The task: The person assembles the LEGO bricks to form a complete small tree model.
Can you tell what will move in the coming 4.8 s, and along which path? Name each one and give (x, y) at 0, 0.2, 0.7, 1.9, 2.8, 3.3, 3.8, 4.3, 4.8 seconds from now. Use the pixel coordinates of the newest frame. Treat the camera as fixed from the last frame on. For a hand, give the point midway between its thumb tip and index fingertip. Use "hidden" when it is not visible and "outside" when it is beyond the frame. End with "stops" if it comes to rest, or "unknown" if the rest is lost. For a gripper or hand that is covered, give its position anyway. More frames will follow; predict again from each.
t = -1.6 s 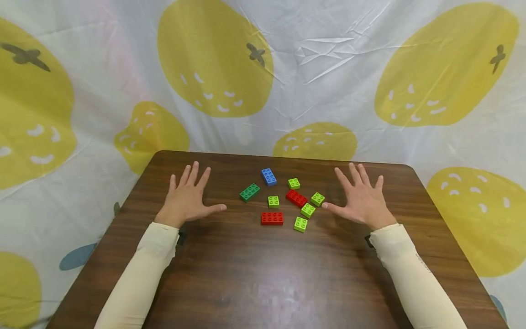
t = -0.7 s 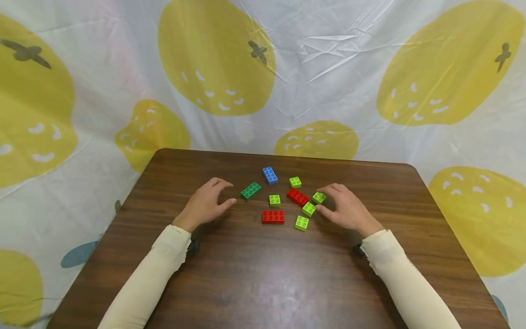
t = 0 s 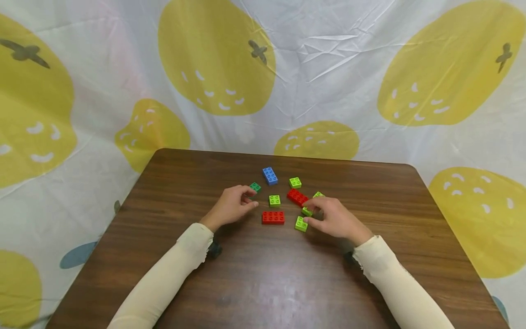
lime green square brick: (275, 200) (275, 200) (275, 200) (271, 199) (277, 228) (278, 240) stops
lime green square brick: (301, 224) (301, 224) (302, 223) (300, 218) (290, 219) (281, 233) stops
left hand: (260, 197) (265, 198) (275, 199) (274, 199) (278, 226) (280, 234) stops
right hand: (304, 212) (302, 215) (299, 221) (298, 215) (289, 218) (281, 229) (281, 231) stops

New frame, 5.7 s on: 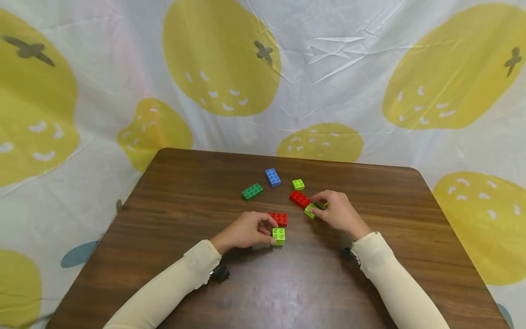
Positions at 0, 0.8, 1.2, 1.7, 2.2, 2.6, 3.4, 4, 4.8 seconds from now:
lime green square brick: (311, 211) (310, 211) (308, 210) (294, 217) (283, 231) (280, 233) stops
left hand: (279, 231) (279, 232) (279, 232) (279, 232) (279, 232) (278, 232) (278, 232) (271, 217) (260, 189)
right hand: (311, 204) (311, 208) (308, 207) (294, 215) (283, 227) (281, 230) stops

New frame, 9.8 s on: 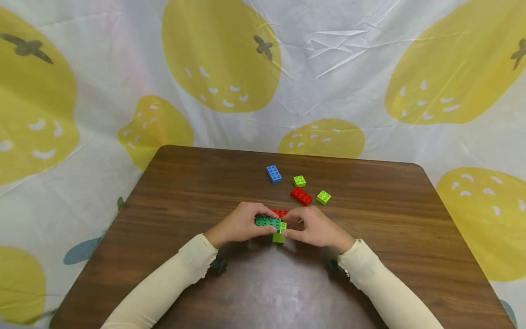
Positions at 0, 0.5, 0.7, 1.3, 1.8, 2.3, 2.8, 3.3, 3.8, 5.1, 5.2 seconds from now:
red rectangular brick: (279, 214) (279, 214) (279, 214) (285, 212) (291, 214) (294, 224) stops
left hand: (279, 221) (279, 220) (279, 221) (279, 220) (278, 220) (279, 221) (278, 221) (278, 221) (277, 220) (274, 174) (275, 173)
right hand: (284, 224) (285, 211) (284, 210) (288, 209) (293, 212) (297, 220) (288, 223) stops

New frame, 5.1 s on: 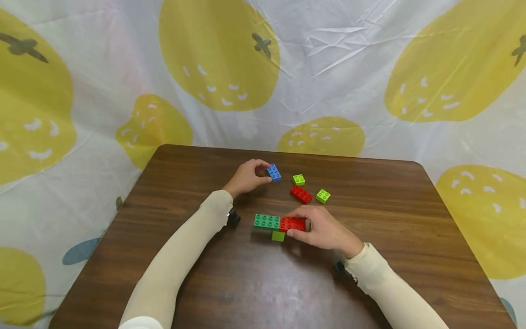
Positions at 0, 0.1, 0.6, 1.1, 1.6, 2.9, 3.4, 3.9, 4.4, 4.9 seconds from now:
blue rectangular brick: (274, 173) (273, 173) (275, 175) (275, 181) (273, 181) (274, 209) (273, 218) stops
left hand: (274, 173) (275, 172) (281, 175) (278, 179) (277, 181) (279, 208) (277, 217) stops
right hand: (288, 223) (288, 223) (287, 223) (286, 223) (287, 224) (289, 223) (289, 224) (289, 225) (290, 225) (301, 208)

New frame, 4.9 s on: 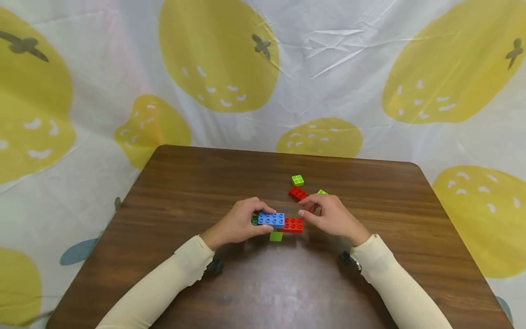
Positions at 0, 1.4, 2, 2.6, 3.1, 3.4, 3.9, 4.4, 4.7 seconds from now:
lime green square brick: (322, 193) (322, 193) (318, 194) (307, 198) (295, 210) (291, 217) stops
right hand: (300, 208) (321, 192) (316, 192) (306, 197) (294, 208) (289, 215) (288, 221) stops

